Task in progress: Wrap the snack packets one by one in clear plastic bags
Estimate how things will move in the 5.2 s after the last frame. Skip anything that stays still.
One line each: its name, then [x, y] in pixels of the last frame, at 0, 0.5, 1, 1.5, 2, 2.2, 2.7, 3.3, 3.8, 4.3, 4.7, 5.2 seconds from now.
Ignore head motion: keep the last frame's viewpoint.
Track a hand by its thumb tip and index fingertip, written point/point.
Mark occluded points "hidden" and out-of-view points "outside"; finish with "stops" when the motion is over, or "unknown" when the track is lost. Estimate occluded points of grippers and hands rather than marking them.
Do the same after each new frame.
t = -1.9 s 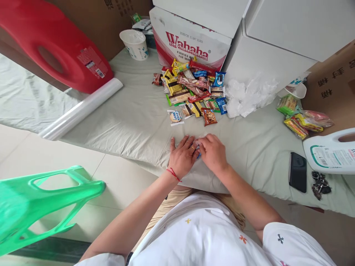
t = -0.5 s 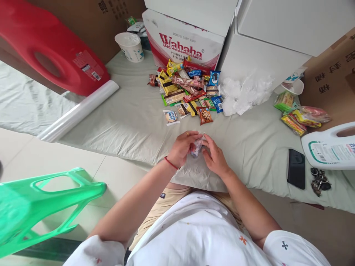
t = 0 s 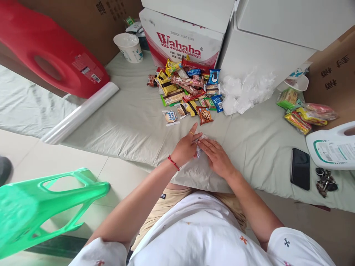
pink and blue snack packet in clear wrap: [199, 146] [200, 142] [197, 143] [195, 139] [192, 144] [193, 144] [197, 144] [256, 118] [311, 94] stops
clear plastic bag: hidden hidden hidden hidden hidden hidden hidden hidden [251, 97] [230, 80] [198, 140] [199, 146]
left hand: [198, 145]/[197, 124] [199, 144]/[194, 122] [184, 150]/[197, 136] [186, 148]/[195, 131] [198, 153]/[196, 148] [200, 153]/[198, 149] [205, 153]/[198, 158] [180, 153]/[177, 156] [175, 157]/[175, 155] [174, 162]/[176, 161] [200, 151]/[190, 141] [187, 148]/[186, 150]
right hand: [211, 155]/[198, 143] [202, 157]/[195, 144] [199, 156]/[200, 139] [201, 139]/[197, 131] [197, 146]/[205, 155] [201, 151]/[201, 157] [208, 149]/[207, 149] unknown

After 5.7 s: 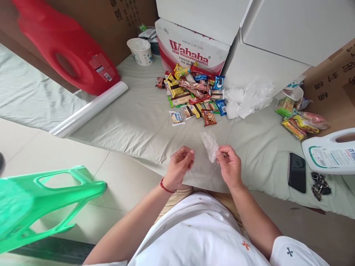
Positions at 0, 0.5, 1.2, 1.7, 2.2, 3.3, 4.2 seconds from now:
clear plastic bag: [210, 146] [207, 147] [210, 145] [209, 147] [205, 147] [209, 157] [211, 145]
left hand: [197, 150]/[192, 156] [207, 157]/[202, 160] [196, 154]/[193, 158] [201, 151]/[195, 155] [204, 142]/[199, 147] [210, 150]/[205, 159] [187, 152]/[183, 152]
right hand: [216, 152]/[217, 155] [210, 154]/[210, 156] [221, 148]/[222, 151] [217, 154]/[218, 158] [223, 155]/[224, 159] [214, 153]/[213, 155] [240, 152]/[240, 154]

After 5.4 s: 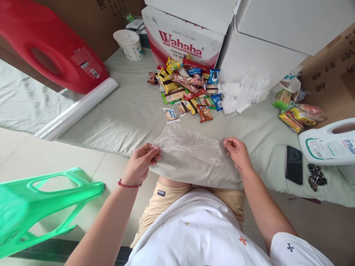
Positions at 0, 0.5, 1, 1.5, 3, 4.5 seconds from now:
clear plastic bag: [189, 146] [194, 148] [204, 155] [200, 163] [200, 167] [199, 168]
left hand: [162, 148]/[155, 151] [178, 154]/[184, 153] [189, 145]/[190, 144] [201, 136]/[193, 138] [201, 142]/[196, 145] [201, 145]/[196, 146]
right hand: [223, 140]/[223, 142] [213, 141]/[213, 143] [227, 164]/[226, 166] [220, 181]/[210, 184] [206, 146]/[202, 146] [206, 150]/[202, 150]

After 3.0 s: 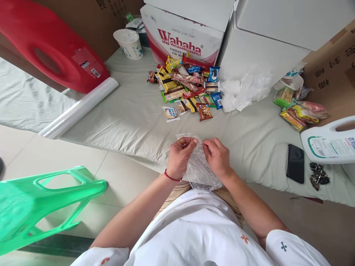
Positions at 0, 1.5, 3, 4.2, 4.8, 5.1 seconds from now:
clear plastic bag: [199, 165] [199, 165] [205, 165] [216, 153] [223, 153] [236, 137]
left hand: [200, 140]/[195, 143] [200, 142]/[196, 144] [208, 149]/[203, 151] [209, 142]/[204, 147] [215, 145]/[215, 148] [224, 129]/[219, 127]
right hand: [205, 144]/[201, 144] [205, 148]/[201, 148] [210, 141]/[210, 146] [213, 137]/[211, 144] [221, 134]/[219, 143] [237, 119]/[235, 127]

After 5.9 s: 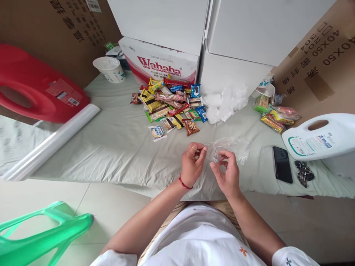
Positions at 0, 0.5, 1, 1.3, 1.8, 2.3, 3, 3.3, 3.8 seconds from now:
clear plastic bag: [227, 150] [226, 151] [219, 157] [213, 157] [200, 173] [207, 173] [205, 168] [194, 172] [196, 176]
left hand: [207, 147]/[206, 152] [205, 162]/[201, 148] [196, 149]/[195, 154] [191, 149]/[189, 154] [174, 163]/[172, 149] [199, 153]/[195, 160] [190, 156]/[189, 164] [171, 163]/[172, 169] [188, 154]/[184, 156]
right hand: [212, 161]/[218, 153] [214, 157]/[213, 159] [215, 161]/[222, 155] [220, 153]/[223, 154] [219, 178]/[220, 178] [227, 175]/[227, 176] [209, 158]/[209, 157] [202, 150]/[204, 154] [197, 153]/[199, 157]

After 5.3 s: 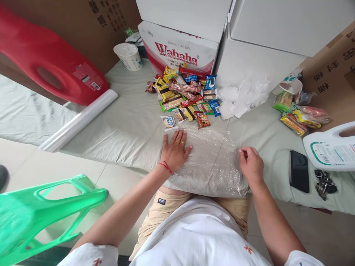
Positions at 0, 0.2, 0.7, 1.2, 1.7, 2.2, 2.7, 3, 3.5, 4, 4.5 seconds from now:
pair of red-brown snack bars: [185, 89] [185, 89] [185, 89] [185, 84] [183, 92] [192, 102] [191, 151] [191, 150] stops
white snack bar: hidden hidden hidden hidden [181, 85] [181, 85] [181, 85] [181, 85] [181, 85] [179, 84] [195, 134]
left hand: [190, 146]/[188, 133] [190, 145]/[188, 132] [182, 143]/[183, 130] [181, 143]/[182, 131] [180, 143]/[182, 131] [183, 144]/[181, 131] [177, 141]/[181, 130] stops
right hand: [240, 148]/[238, 150] [218, 144]/[216, 134] [207, 107]/[206, 105] [187, 88]/[191, 85] [185, 95]/[188, 92] [194, 104]/[190, 100] [197, 155]/[195, 150] [196, 154]/[194, 149] [193, 125]/[193, 123] [180, 90]/[186, 86] [203, 137]/[200, 135]

